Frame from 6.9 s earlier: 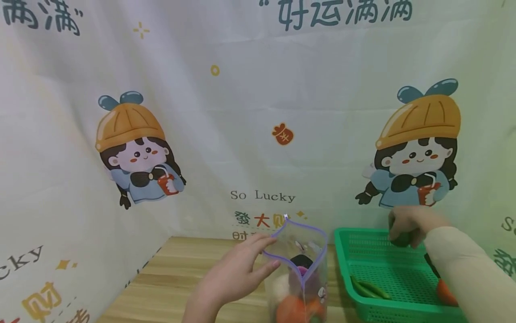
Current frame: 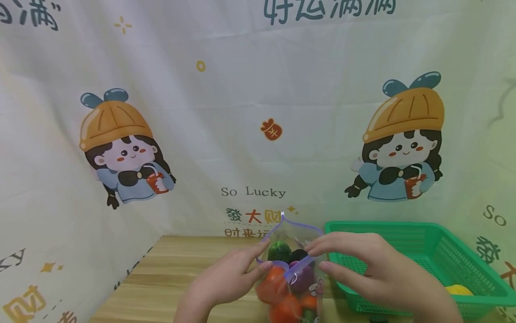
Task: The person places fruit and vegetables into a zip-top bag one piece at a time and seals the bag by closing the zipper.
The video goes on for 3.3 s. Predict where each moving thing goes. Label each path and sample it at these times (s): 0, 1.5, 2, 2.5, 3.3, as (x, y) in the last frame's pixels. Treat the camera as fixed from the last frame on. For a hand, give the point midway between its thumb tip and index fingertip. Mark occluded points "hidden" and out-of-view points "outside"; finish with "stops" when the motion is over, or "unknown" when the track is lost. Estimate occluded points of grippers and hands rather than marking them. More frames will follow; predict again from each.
left hand: (268, 243) (269, 245) (269, 246) (269, 250) (266, 259)

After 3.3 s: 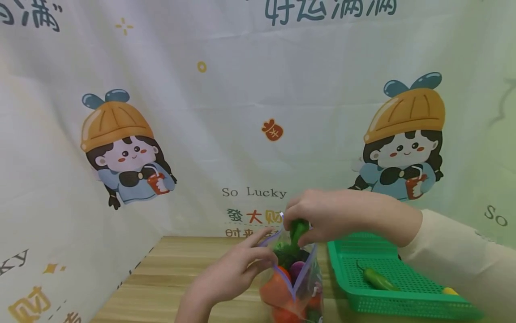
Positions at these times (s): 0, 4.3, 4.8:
bunch of green pea pods: (298, 233) (305, 297) (305, 297)
left hand: (267, 259) (285, 277) (284, 276)

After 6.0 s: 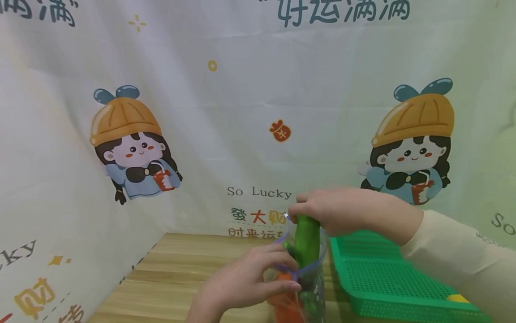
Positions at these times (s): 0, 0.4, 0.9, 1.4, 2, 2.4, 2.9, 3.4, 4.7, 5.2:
clear zip-top bag with purple zipper: (301, 275) (299, 281) (301, 284) (303, 286) (301, 284) (305, 287) (306, 292) (304, 291) (302, 280) (303, 280)
long green pepper: (307, 240) (307, 268) (307, 284) (308, 299) (306, 293) (305, 304) (303, 314) stops
yellow lemon: (458, 299) (458, 299) (458, 299) (458, 299) (458, 299) (458, 299) (458, 299) (458, 299) (458, 299) (426, 260)
left hand: (290, 275) (290, 276) (291, 275) (293, 277) (290, 266) (291, 269) (292, 271) (291, 270) (274, 254) (278, 261)
right hand: (301, 217) (299, 243) (293, 265) (295, 267) (286, 258) (291, 273) (290, 276) (294, 277) unknown

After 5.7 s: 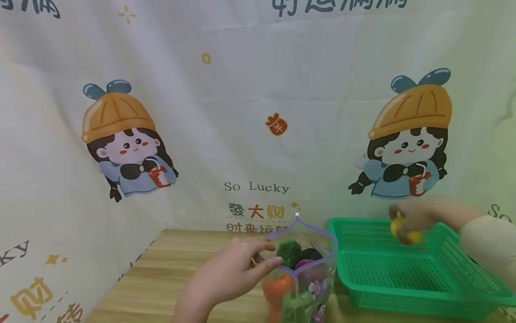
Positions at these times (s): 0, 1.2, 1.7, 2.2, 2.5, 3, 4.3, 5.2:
clear zip-top bag with purple zipper: (300, 274) (298, 274) (298, 273) (296, 273) (288, 274) (291, 269) (288, 274) (292, 275)
dark green avocado: (289, 253) (289, 253) (289, 253) (289, 253) (277, 256) (262, 267) (259, 269) hidden
orange persimmon: (277, 288) (277, 288) (277, 288) (277, 288) (267, 298) (296, 294) (295, 284) hidden
long green pepper: (298, 306) (298, 306) (298, 306) (298, 306) (286, 306) (326, 282) (324, 275) (326, 274)
yellow lemon: (406, 231) (302, 271) (302, 271) (302, 271) (281, 268) (287, 264) (298, 251) (302, 255)
left hand: (275, 252) (277, 248) (277, 250) (267, 262) (263, 277) (256, 233) (231, 242) (234, 243)
right hand: (371, 220) (297, 257) (288, 268) (274, 262) (271, 275) (308, 248) (310, 232) (233, 241)

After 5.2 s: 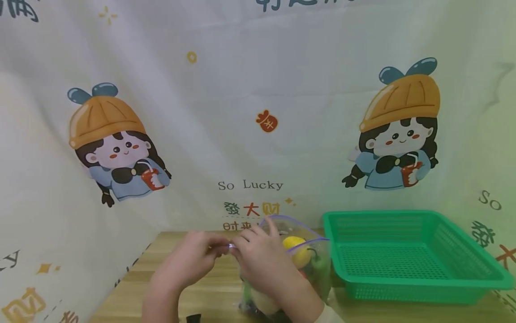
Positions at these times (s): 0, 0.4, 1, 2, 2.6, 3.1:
clear zip-top bag with purple zipper: (288, 271) (288, 273) (281, 276) (284, 276) (280, 275) (285, 283)
dark green avocado: hidden hidden (256, 266) (259, 268) (253, 268) (255, 277)
orange persimmon: hidden hidden (290, 281) (295, 281) (287, 280) (294, 291)
left hand: (228, 242) (222, 249) (216, 244) (218, 247) (211, 247) (216, 249)
right hand: (228, 240) (231, 244) (271, 238) (293, 238) (317, 234) (324, 237)

